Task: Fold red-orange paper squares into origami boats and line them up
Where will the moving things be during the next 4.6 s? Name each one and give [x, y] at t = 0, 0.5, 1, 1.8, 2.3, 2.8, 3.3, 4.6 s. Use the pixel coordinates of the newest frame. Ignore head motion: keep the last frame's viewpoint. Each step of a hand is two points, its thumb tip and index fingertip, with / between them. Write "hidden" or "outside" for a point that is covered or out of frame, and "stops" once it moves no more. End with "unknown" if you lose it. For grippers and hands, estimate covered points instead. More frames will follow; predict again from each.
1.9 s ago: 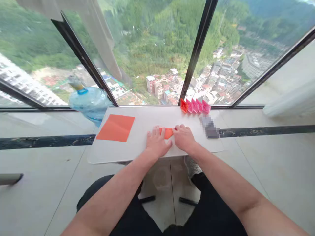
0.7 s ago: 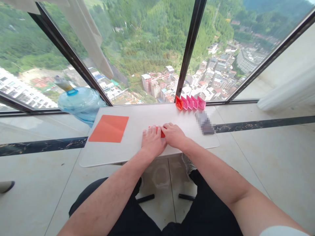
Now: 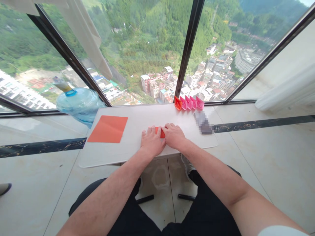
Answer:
folded red-orange origami paper: [161, 133] [164, 132] [162, 133] [163, 132] [161, 126] [160, 119] [160, 121] [161, 126]
left hand: [166, 138]/[161, 127] [166, 138]/[160, 127] [167, 138]/[160, 127] [165, 138]/[157, 125] [160, 130]/[154, 124] [162, 119]/[160, 117] [163, 120]/[162, 118] [160, 125]/[161, 125]
right hand: [166, 134]/[162, 129] [175, 134]/[176, 131] [166, 135]/[164, 132] [174, 135]/[172, 132] [167, 127]/[166, 124] [162, 123]/[164, 125] [159, 125]/[160, 125] [164, 125]/[161, 121]

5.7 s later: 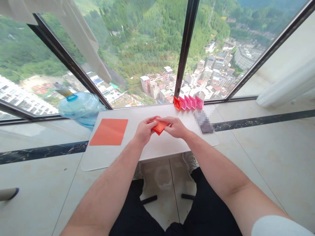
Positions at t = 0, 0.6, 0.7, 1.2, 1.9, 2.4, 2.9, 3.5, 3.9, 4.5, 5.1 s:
folded red-orange origami paper: [159, 127] [158, 124] [158, 124] [160, 122] [158, 126] [159, 123] [158, 120] [158, 122] [158, 122] [156, 121] [160, 128]
left hand: [158, 122]/[158, 117] [156, 121]/[155, 115] [155, 120]/[154, 115] [159, 119]/[162, 116] [157, 125]/[157, 119] [158, 125]/[158, 114] [158, 128]/[158, 126] [158, 132]/[158, 130] [160, 130]/[158, 129] [156, 126]/[154, 123] [159, 126]/[158, 126]
right hand: [166, 127]/[157, 120] [162, 122]/[162, 118] [162, 122]/[161, 117] [165, 123]/[161, 118] [164, 125]/[157, 123] [167, 124]/[159, 116] [164, 127]/[161, 120] [163, 130]/[158, 120] [161, 131]/[158, 121] [161, 126]/[159, 123] [160, 125]/[158, 128]

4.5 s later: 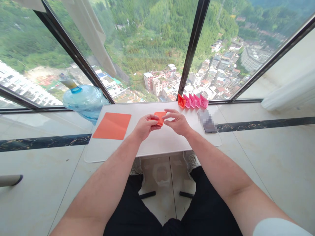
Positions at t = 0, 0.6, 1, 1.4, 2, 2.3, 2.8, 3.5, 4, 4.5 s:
folded red-orange origami paper: [160, 118] [163, 124] [159, 122] [164, 122] [164, 128] stops

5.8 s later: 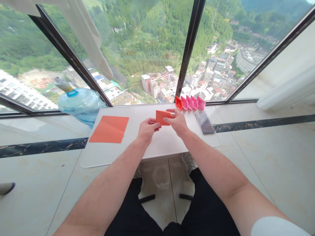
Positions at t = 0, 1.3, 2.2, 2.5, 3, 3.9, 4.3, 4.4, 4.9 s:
folded red-orange origami paper: [162, 118] [158, 123] [158, 124] [158, 125] [158, 125] [161, 127] [163, 128] stops
left hand: [162, 124]/[158, 123] [163, 123]/[162, 120] [163, 125]/[163, 120] [163, 125]/[164, 121] [162, 127]/[164, 123] [164, 127]/[161, 125] [164, 130]/[161, 117] [164, 130]/[162, 117] [165, 133]/[164, 123]
right hand: [163, 120]/[166, 113] [164, 119]/[164, 118] [163, 120]/[164, 119] [164, 121]/[164, 120] [164, 122]/[165, 122] [161, 120]/[163, 123] [160, 122]/[162, 125] stops

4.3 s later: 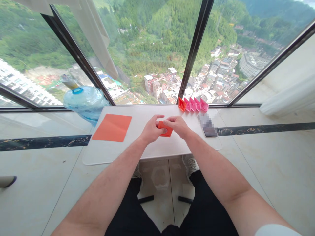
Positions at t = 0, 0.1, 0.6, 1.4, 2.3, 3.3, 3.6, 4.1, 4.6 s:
folded red-orange origami paper: [165, 129] [166, 129] [166, 131] [162, 127] [158, 122] [159, 123] [162, 129] [164, 130] [164, 132]
left hand: [167, 131]/[164, 118] [167, 131]/[165, 118] [168, 134]/[167, 124] [166, 129]/[164, 125] [161, 121]/[160, 117] [158, 119]/[156, 119] [159, 128]/[155, 124] [157, 133]/[159, 132] [161, 136]/[161, 135]
right hand: [163, 123]/[165, 126] [163, 123]/[164, 126] [163, 124]/[163, 126] [164, 121]/[167, 125] [164, 121]/[165, 126] [165, 124]/[168, 128] [169, 128]/[169, 125] [172, 132]/[171, 131] [169, 133]/[168, 133]

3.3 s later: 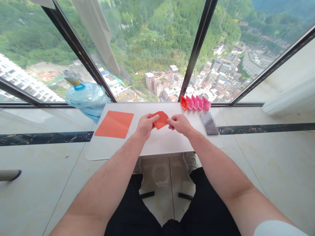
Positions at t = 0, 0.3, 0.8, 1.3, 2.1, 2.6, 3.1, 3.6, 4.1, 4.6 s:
folded red-orange origami paper: [160, 120] [164, 126] [166, 128] stops
left hand: [160, 117]/[158, 116] [161, 126]/[157, 121] [159, 131]/[161, 129] [162, 133]/[162, 132] [160, 128]/[161, 129] [159, 126]/[160, 127] [158, 127]/[160, 126] [157, 127]/[159, 127] [160, 127]/[163, 127] [159, 132]/[166, 129]
right hand: [166, 121]/[169, 126] [171, 126]/[170, 122] [173, 130]/[172, 128] [171, 131]/[169, 131] [174, 126]/[171, 127] stops

